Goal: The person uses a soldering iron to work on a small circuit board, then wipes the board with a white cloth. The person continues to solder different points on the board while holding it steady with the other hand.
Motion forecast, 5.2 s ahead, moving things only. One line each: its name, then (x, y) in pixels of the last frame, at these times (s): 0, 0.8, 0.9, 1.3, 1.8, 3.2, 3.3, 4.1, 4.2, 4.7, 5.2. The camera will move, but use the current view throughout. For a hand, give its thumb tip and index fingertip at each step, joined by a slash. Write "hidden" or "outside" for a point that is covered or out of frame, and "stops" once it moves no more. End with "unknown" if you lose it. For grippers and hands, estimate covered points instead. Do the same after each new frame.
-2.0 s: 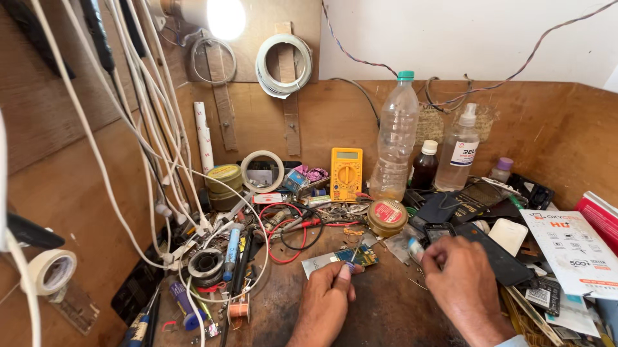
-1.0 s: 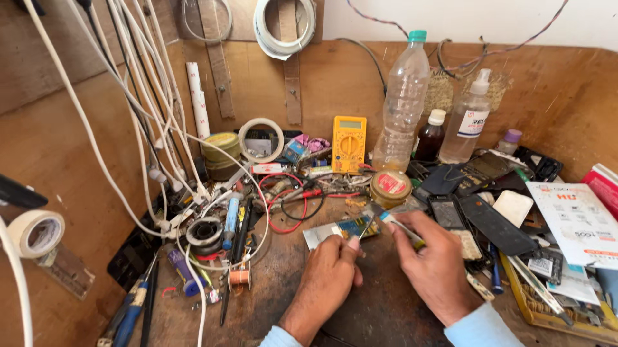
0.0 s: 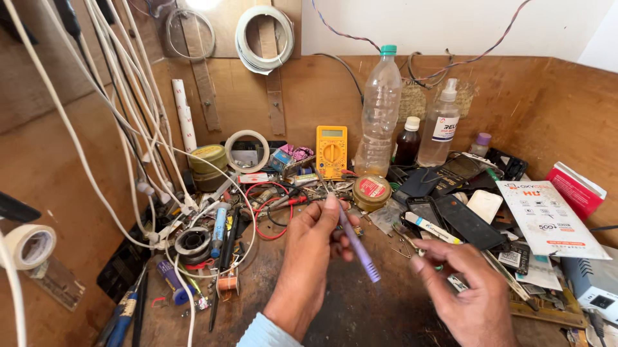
purple soldering iron: (354, 241) (398, 233) (395, 226) (398, 227) (402, 235) (393, 241) stops
left hand: (330, 202)/(346, 216) (322, 252)/(310, 225) (320, 250)/(312, 221) (318, 240)/(313, 220) (318, 224)/(315, 218) (325, 234)/(322, 216) (325, 234)/(323, 216) stops
right hand: (418, 265)/(423, 238) (388, 228)/(374, 225) (386, 221)/(373, 220) (398, 216)/(378, 210) (383, 227)/(377, 224) (371, 242)/(367, 237) stops

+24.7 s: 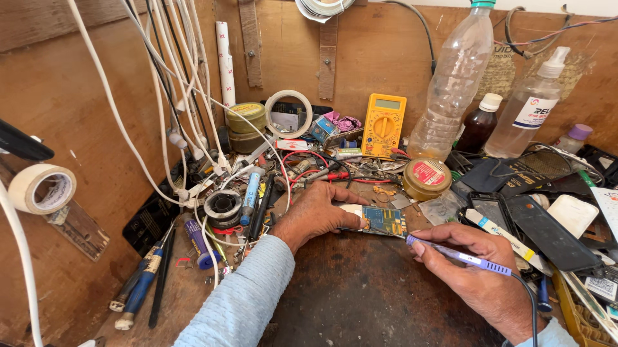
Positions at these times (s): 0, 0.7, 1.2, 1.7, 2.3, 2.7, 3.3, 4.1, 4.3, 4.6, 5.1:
purple soldering iron: (453, 254) (454, 254) (454, 254) (453, 253) (453, 253) (454, 253) (462, 249) (471, 261) (464, 265) (456, 267) (453, 268)
left hand: (363, 226)/(365, 204) (364, 226)/(366, 204) (363, 226)/(366, 204) (363, 227)/(366, 205) (365, 226)/(366, 204) (365, 225)/(367, 203) (364, 225)/(366, 204) (373, 247)/(373, 207) (368, 246)/(366, 210) (365, 240)/(363, 210) (362, 242)/(363, 210)
right hand: (421, 251)/(416, 241) (422, 251)/(416, 239) (421, 251)/(417, 240) (421, 250)/(416, 238) (421, 249)/(416, 238) (421, 249)/(416, 238) (428, 242)/(424, 231) (436, 255)/(433, 243) (427, 257)/(428, 249) (419, 261)/(422, 251) (417, 264)/(421, 253)

